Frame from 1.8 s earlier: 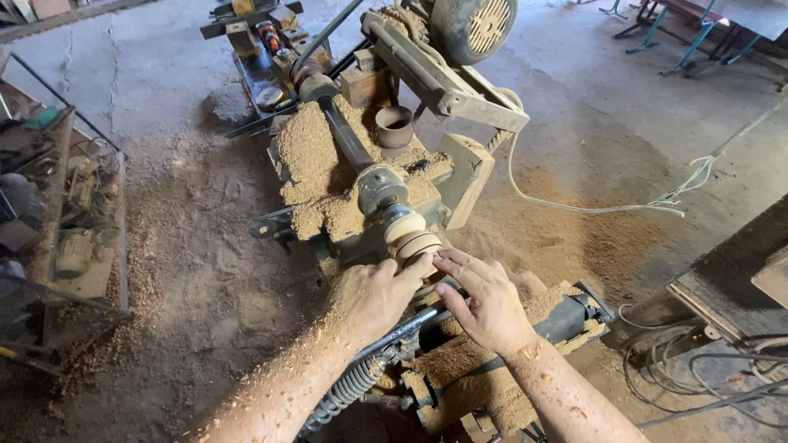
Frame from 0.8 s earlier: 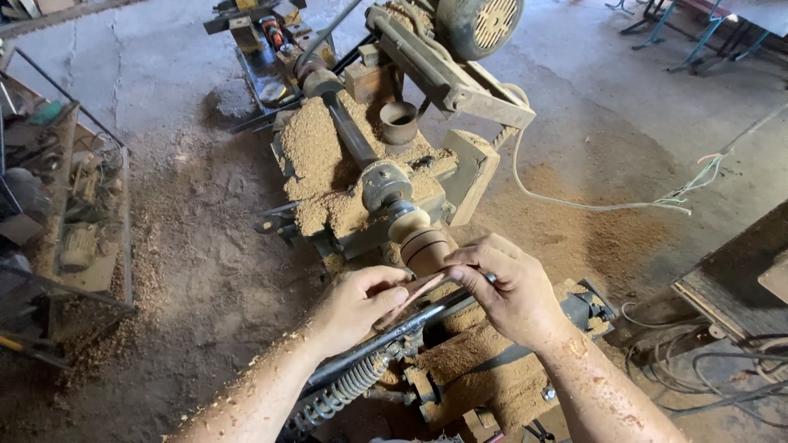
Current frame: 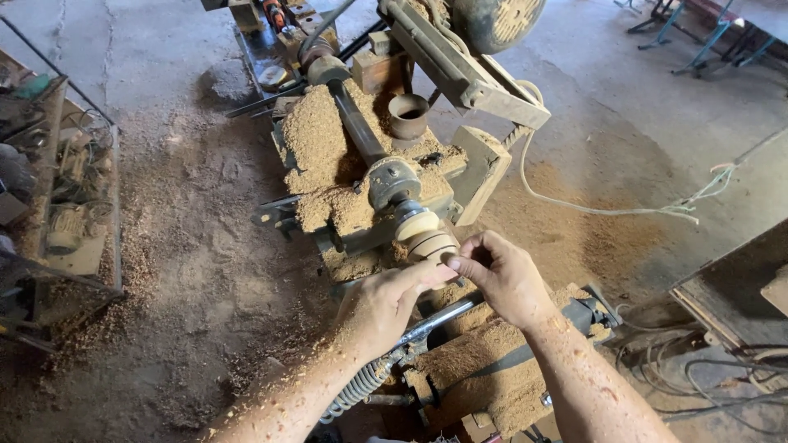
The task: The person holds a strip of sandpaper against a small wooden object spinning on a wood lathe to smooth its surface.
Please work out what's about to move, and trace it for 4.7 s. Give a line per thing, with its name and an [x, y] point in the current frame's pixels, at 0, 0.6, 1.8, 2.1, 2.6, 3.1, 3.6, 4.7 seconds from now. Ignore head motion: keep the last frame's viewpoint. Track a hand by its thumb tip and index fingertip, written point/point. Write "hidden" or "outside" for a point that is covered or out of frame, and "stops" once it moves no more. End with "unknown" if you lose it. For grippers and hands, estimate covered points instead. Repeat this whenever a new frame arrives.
reddish sandpaper strip: [443, 269] [446, 266] [448, 258] [440, 241] [445, 248] [447, 278] [441, 284] [460, 325]
left hand: [423, 280]/[443, 259] [415, 284]/[447, 256] [413, 272]/[450, 249] [410, 257]/[442, 238] [418, 271]/[447, 251] [423, 295]/[451, 280] [414, 295]/[437, 290] [470, 403]/[471, 373]
right hand: [449, 260]/[462, 257] [448, 257]/[470, 263] [452, 247]/[470, 256] [442, 233]/[461, 243] [447, 242]/[464, 253] [455, 275]/[473, 269] [455, 281]/[480, 278] [466, 314]/[457, 338]

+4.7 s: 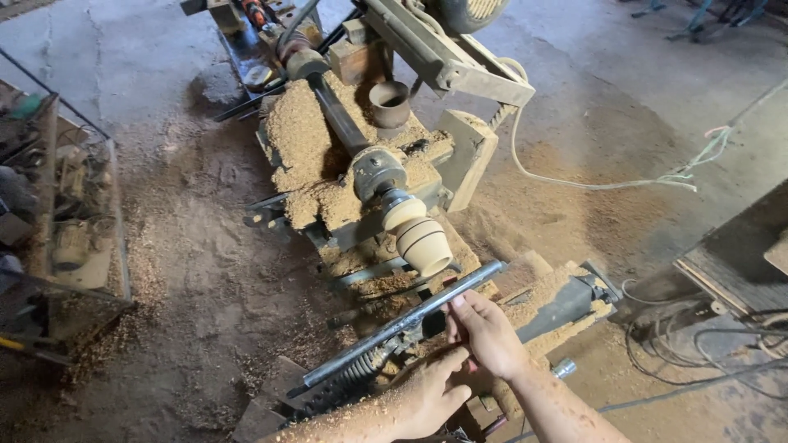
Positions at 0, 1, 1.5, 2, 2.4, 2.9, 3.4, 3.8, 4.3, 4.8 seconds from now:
reddish sandpaper strip: [451, 310] [499, 294] [448, 253] [448, 258] [465, 264] [430, 256] [428, 244] [433, 247] [413, 224] [400, 217]
left hand: [464, 387]/[466, 357] [459, 376]/[477, 373] [436, 371]/[443, 376] [421, 367]/[431, 369] [432, 354]/[436, 325] [401, 279]/[412, 249] [396, 258]/[427, 234] [401, 259]/[428, 238] [385, 239]/[406, 221] [381, 234]/[395, 215]
right hand: [455, 300]/[448, 323] [495, 305]/[511, 312] [441, 263]/[460, 272] [445, 259]/[463, 264] [463, 279]/[472, 287] [444, 246]/[451, 253] [437, 235]/[448, 243] [442, 238]/[454, 247] [421, 218]/[437, 228] [410, 209]/[414, 220]

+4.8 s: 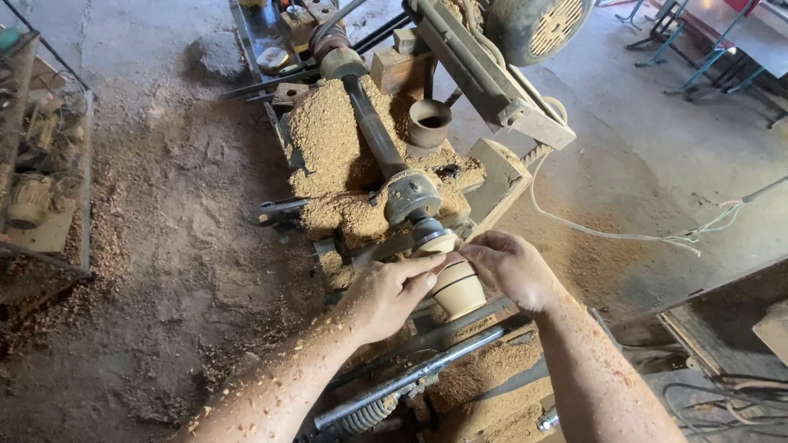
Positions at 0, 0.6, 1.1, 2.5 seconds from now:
reddish sandpaper strip: [451, 257] [446, 246] [448, 246] [438, 235]
left hand: [432, 276]/[446, 254] [402, 266]/[444, 245] [408, 264]/[451, 246] [407, 246]/[430, 229]
right hand: [462, 250]/[461, 261] [451, 247]/[464, 248] [458, 243]/[471, 247] [451, 229]/[458, 241]

